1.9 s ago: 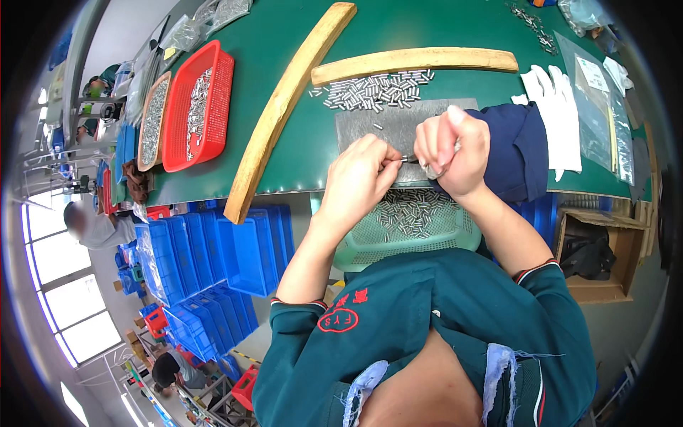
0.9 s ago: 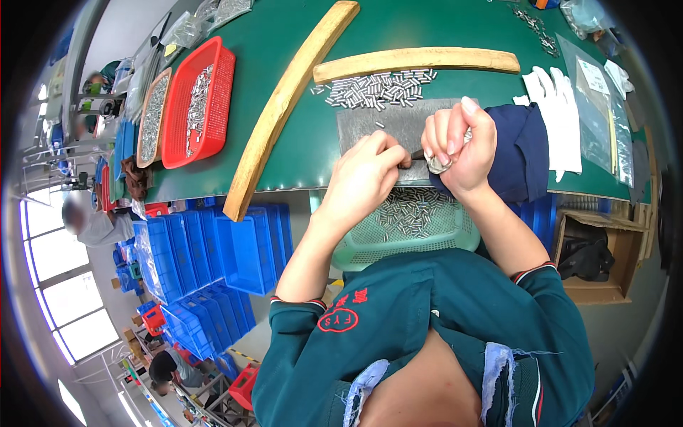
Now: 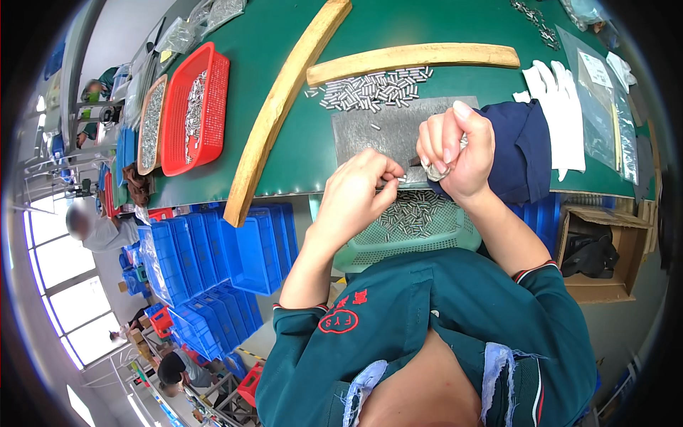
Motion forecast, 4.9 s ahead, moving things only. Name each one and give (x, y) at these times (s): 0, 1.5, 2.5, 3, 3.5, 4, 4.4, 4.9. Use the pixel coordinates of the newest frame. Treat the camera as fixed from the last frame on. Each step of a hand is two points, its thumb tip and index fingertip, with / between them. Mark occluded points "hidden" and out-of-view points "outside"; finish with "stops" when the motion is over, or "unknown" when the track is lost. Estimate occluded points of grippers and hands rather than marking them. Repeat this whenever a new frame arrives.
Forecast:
small metal tube: (375, 126) (403, 158) (399, 168) (401, 164) hidden hidden hidden hidden
small metal tube: hidden hidden hidden hidden hidden (382, 125) (404, 157) (403, 158)
left hand: (392, 180)/(394, 171) (396, 164)/(389, 161) (397, 166)/(396, 159) (396, 168)/(392, 162) (395, 181)/(390, 173) (377, 130)/(369, 124) (398, 162)/(393, 158) (395, 162)/(391, 157)
right hand: (462, 104)/(456, 158) (438, 126)/(440, 173) (468, 98)/(461, 149) (460, 102)/(457, 158) (465, 105)/(457, 156) (465, 103)/(459, 155) (462, 106)/(457, 158) (461, 107)/(453, 160)

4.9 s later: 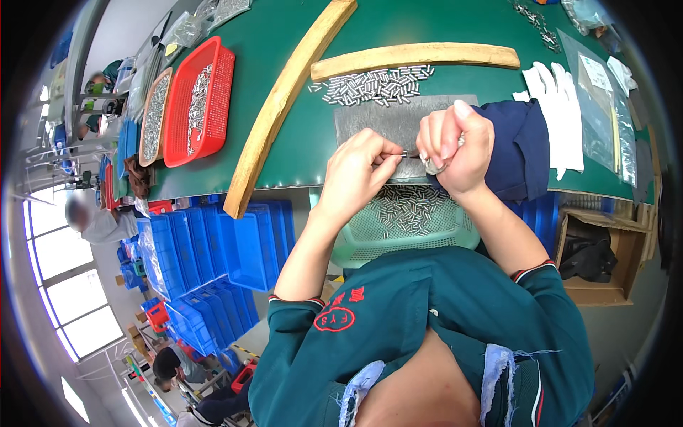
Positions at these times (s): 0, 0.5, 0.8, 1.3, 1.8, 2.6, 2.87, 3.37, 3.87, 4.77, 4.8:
left hand: (395, 158)/(392, 152) (395, 158)/(395, 153) (395, 159)/(398, 153) (394, 160)/(391, 155) (399, 164)/(393, 159) (397, 178)/(395, 171) (373, 115)/(371, 106) (386, 107)/(373, 106) (398, 161)/(395, 153) stops
right hand: (461, 103)/(453, 155) (445, 104)/(441, 155) (467, 91)/(459, 141) (458, 93)/(455, 146) (462, 97)/(455, 150) (460, 97)/(454, 150) (461, 94)/(456, 144) (462, 96)/(457, 145) (462, 97)/(457, 149) (446, 102)/(444, 157) (444, 101)/(442, 156)

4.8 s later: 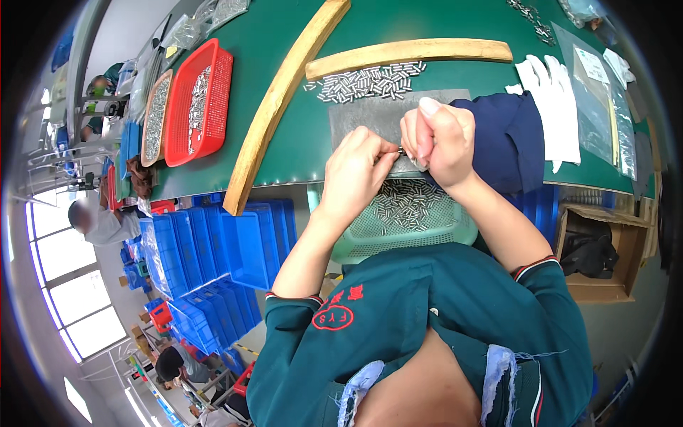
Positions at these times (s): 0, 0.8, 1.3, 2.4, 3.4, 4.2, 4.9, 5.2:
cloth-wrapped deburring tool: (422, 160) (421, 157) (432, 157) (429, 160) (434, 151) stops
bunch of small metal tubes: (376, 90) (376, 90) (376, 90) (376, 90) (388, 93) (380, 111) (389, 114) (381, 120)
left hand: (392, 155)/(389, 151) (394, 155)/(391, 147) (392, 155)/(394, 151) (392, 161)/(389, 157) (394, 111)/(392, 98) (384, 124)/(374, 98) (390, 123)/(388, 100) (380, 140)/(380, 116)
right hand: (434, 96)/(435, 150) (428, 107)/(432, 154) (459, 91)/(453, 139) (454, 98)/(447, 149) (463, 85)/(456, 134) (467, 85)/(462, 133) stops

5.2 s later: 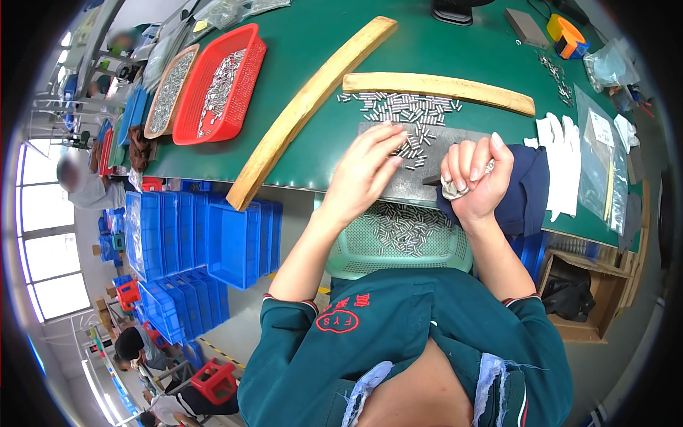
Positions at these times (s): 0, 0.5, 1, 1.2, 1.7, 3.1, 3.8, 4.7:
left hand: (401, 165)/(406, 142) (410, 180)/(410, 174) (409, 186)/(409, 179) (409, 186)/(407, 180) (410, 185)/(406, 181) (410, 186)/(405, 180) (409, 187)/(406, 183) (415, 166)/(416, 156)
right hand: (497, 135)/(482, 177) (496, 136)/(477, 179) (489, 142)/(473, 185) (490, 143)/(474, 186) (474, 144)/(461, 191) (488, 140)/(474, 184) (475, 141)/(466, 187) (501, 136)/(478, 180)

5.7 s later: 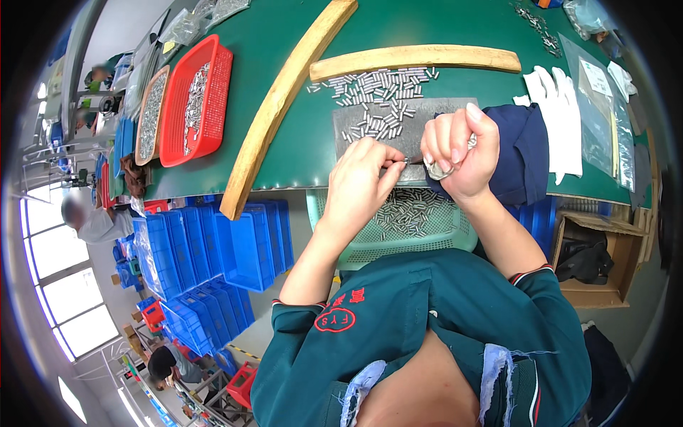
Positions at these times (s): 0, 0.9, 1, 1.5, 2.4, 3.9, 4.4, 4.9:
cloth-wrapped deburring tool: (441, 169) (440, 162) (439, 164) (438, 168) (423, 173) (440, 166) (425, 171) (435, 165)
right hand: (472, 104)/(463, 156) (467, 96)/(461, 144) (466, 96)/(460, 146) (462, 101)/(459, 153) (441, 115)/(441, 166) (473, 99)/(464, 151) (444, 107)/(444, 159) (458, 106)/(453, 158)

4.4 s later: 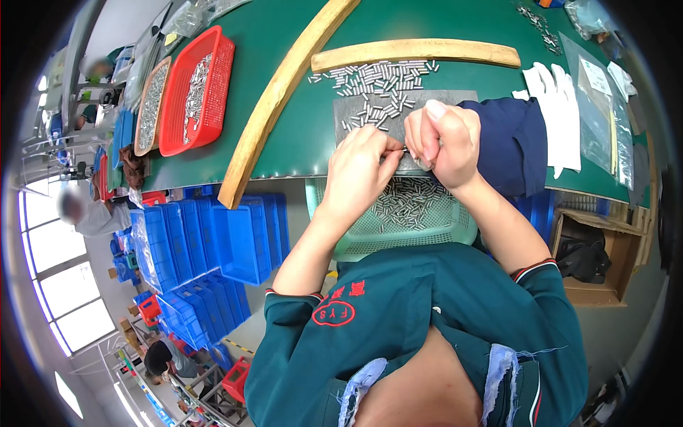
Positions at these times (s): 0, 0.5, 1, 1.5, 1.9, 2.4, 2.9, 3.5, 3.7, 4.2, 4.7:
left hand: (396, 153)/(393, 147) (397, 155)/(395, 149) (394, 158)/(397, 152) (397, 158)/(391, 154) (396, 159)/(390, 154) (397, 157)/(393, 151) (398, 172)/(394, 166) (396, 158)/(392, 151) stops
right hand: (444, 97)/(444, 149) (457, 97)/(452, 148) (464, 90)/(459, 139) (464, 92)/(461, 143) (453, 106)/(453, 158) (465, 95)/(459, 145) (462, 94)/(457, 144) (463, 97)/(458, 147) (467, 98)/(460, 147) stops

